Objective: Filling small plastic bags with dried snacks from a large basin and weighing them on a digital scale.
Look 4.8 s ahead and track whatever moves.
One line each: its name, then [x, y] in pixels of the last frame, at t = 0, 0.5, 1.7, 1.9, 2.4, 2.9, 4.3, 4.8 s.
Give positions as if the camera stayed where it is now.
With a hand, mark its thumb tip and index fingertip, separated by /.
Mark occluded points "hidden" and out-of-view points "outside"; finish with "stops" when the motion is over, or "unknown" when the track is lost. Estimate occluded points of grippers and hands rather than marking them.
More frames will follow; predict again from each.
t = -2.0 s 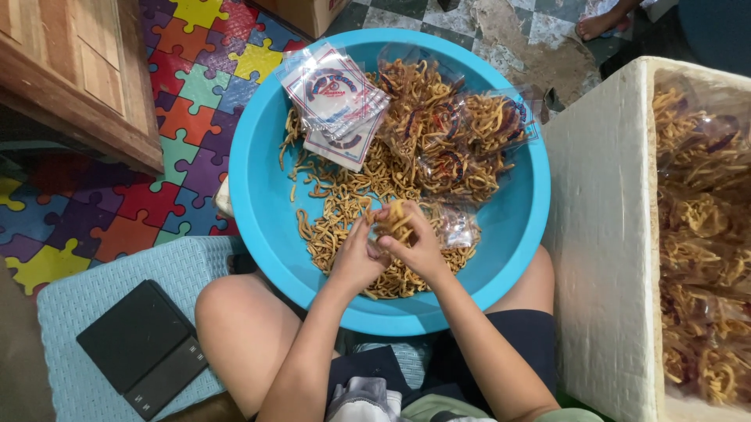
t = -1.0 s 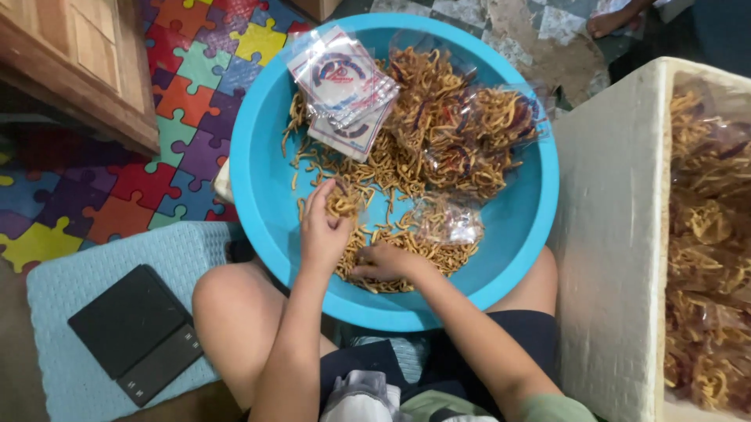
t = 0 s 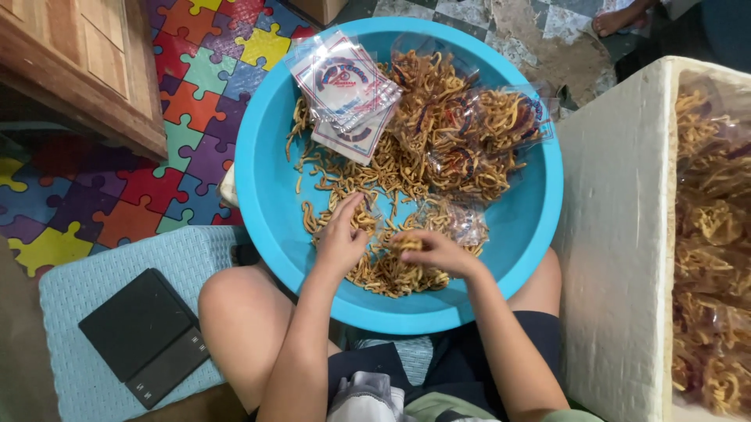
clear plastic snack bag: [361, 218] [383, 229] [381, 206] [367, 192] [386, 210] [391, 211] [461, 159] [461, 159]
clear plastic snack bag: [455, 223] [455, 223] [455, 223] [455, 223] [455, 223] [455, 223] [436, 216] [443, 173]
handful of dried snack sticks: [406, 244] [401, 216] hidden hidden hidden hidden hidden hidden
left hand: [359, 232]/[362, 195] [383, 243]/[384, 208] [332, 196]/[336, 198] [374, 219]/[378, 205] [370, 210]/[387, 200] [391, 229]/[393, 207] [370, 221]/[365, 204] [391, 212]/[387, 222]
right hand: [401, 259]/[395, 240] [390, 231]/[389, 196] [414, 200]/[417, 217] [407, 192]/[397, 190] [393, 245]/[394, 211] [436, 192]/[419, 210] [441, 230]/[425, 212] [453, 201]/[440, 184]

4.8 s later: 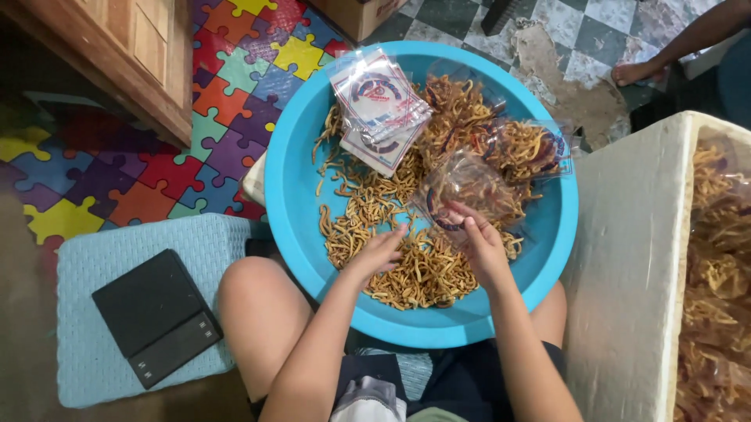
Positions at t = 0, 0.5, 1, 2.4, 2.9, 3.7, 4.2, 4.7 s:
clear plastic snack bag: [461, 192] [381, 222] [392, 233] [334, 162] [335, 157] [348, 171] [368, 188] [372, 209]
left hand: [408, 223]/[400, 234] [408, 244]/[400, 254] [422, 241]/[406, 265] [321, 195]/[308, 164] [324, 191]/[312, 163] [335, 200]/[329, 169] [347, 214]/[348, 182] [351, 228]/[359, 197]
right hand: [468, 220]/[457, 203] [457, 234]/[449, 232] [419, 249]/[417, 278] [354, 206]/[363, 188] [334, 190]/[348, 198] [341, 280]/[345, 254] [368, 297]/[351, 261] [367, 292]/[362, 263]

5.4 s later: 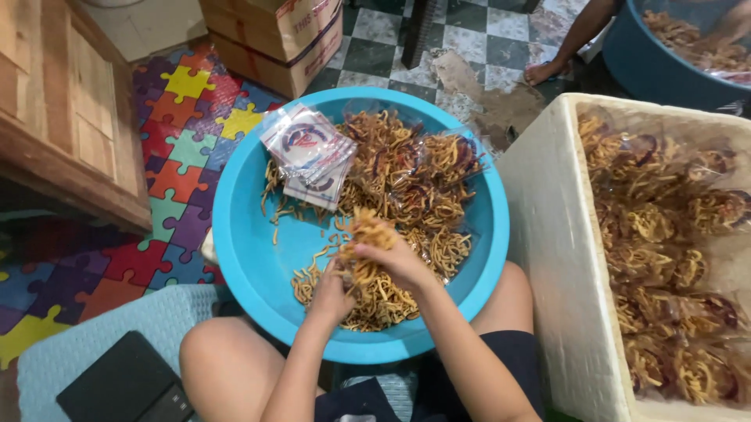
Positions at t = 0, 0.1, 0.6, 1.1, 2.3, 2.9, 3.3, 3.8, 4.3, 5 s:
clear plastic snack bag: [344, 272] [350, 274] [350, 270] [350, 269] [342, 254] [324, 253] [338, 253] [336, 250] [343, 261] [345, 265]
handful of dried snack sticks: [368, 240] [361, 244] [353, 258] hidden hidden hidden hidden hidden hidden hidden
left hand: [359, 287]/[354, 261] [354, 289]/[354, 261] [363, 284]/[354, 250] [365, 285]/[353, 246] [343, 272]/[340, 233] [324, 270]/[307, 235] [335, 270]/[323, 238] [330, 270]/[321, 234] [341, 282]/[335, 240] [346, 282]/[345, 244]
right hand: [355, 249]/[361, 217] [351, 251]/[356, 228] [345, 253]/[339, 242] [343, 261]/[344, 255] [350, 257]/[347, 246] [307, 306]/[311, 297] [363, 338]/[334, 321] [363, 294]/[359, 274] [345, 251]/[346, 238] [341, 267]/[339, 262]

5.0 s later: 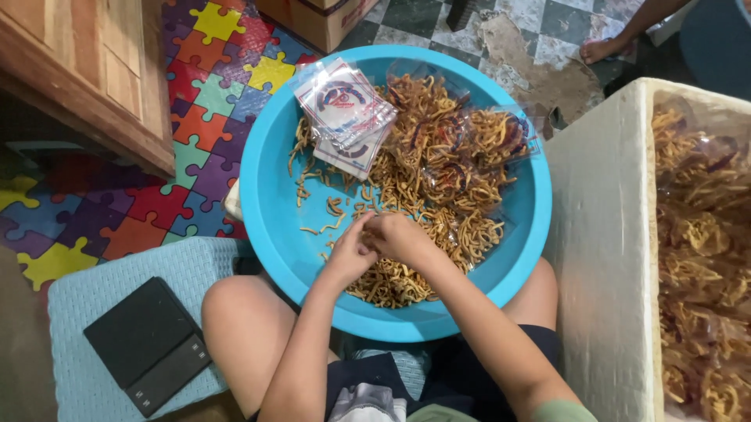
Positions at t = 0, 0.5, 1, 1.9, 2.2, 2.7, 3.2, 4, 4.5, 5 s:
clear plastic snack bag: [372, 239] [379, 242] [385, 205] [382, 222] [381, 224] [388, 234] [379, 241] [379, 247] [375, 253] [381, 244]
left hand: [372, 258]/[375, 218] [361, 242]/[383, 223] [327, 207]/[358, 202] [359, 227]/[371, 213] [368, 234]/[378, 218] [364, 233]/[374, 220] [370, 248]/[375, 223] [361, 238]/[378, 223] [383, 261]/[393, 237] [381, 255]/[390, 224]
right hand: [368, 241]/[366, 236] [390, 256]/[396, 255] [429, 189]/[423, 199] [439, 198]/[439, 211] [428, 197]/[421, 200] [463, 195]/[452, 198] [411, 226]/[399, 223] [416, 231]/[403, 217] [380, 238]/[366, 225] [396, 258]/[393, 240]

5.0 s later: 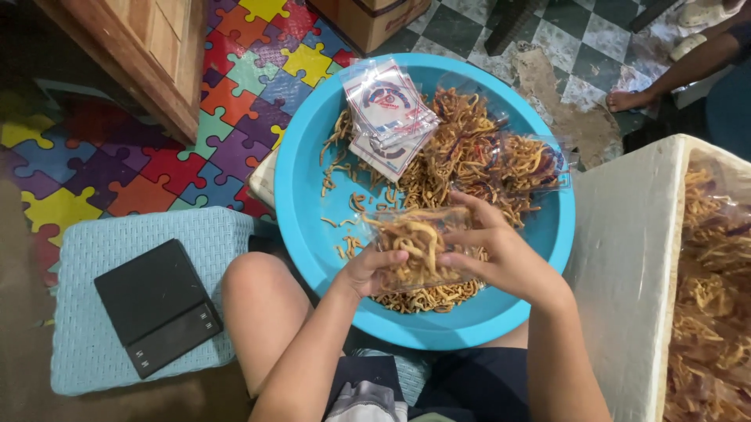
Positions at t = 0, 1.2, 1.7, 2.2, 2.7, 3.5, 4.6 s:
clear plastic snack bag: [419, 246] [414, 238] [430, 221] [445, 265] [442, 266] [436, 269] [379, 252]
left hand: [413, 258]/[425, 229] [391, 245]/[400, 225] [290, 228]/[264, 205] [141, 357]/[134, 349] [132, 354]/[136, 346] [168, 302]/[147, 288] [367, 263]/[370, 241]
right hand: [439, 262]/[436, 245] [451, 230]/[449, 254] [472, 200]/[489, 244] [474, 255]/[480, 278] [472, 257]/[475, 285] [463, 264]/[468, 287] [438, 272]/[435, 271]

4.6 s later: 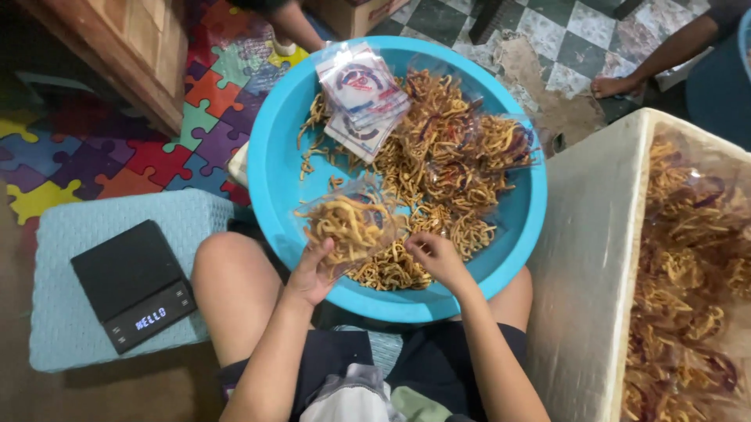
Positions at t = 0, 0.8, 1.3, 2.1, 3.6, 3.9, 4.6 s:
clear plastic snack bag: [349, 226] [348, 219] [350, 219] [376, 246] [368, 262] [372, 269] [372, 226]
left hand: [335, 236]/[341, 216] [322, 217]/[340, 214] [323, 220]/[339, 215] [366, 255]/[371, 234] [361, 271]/[377, 264] [363, 278]/[383, 256] [363, 236]/[372, 219]
right hand: [409, 247]/[406, 246] [368, 274]/[377, 272] [377, 260]/[380, 253] [389, 220]/[386, 213] [395, 242]/[394, 237] [408, 244]/[402, 244] [402, 220]/[409, 235]

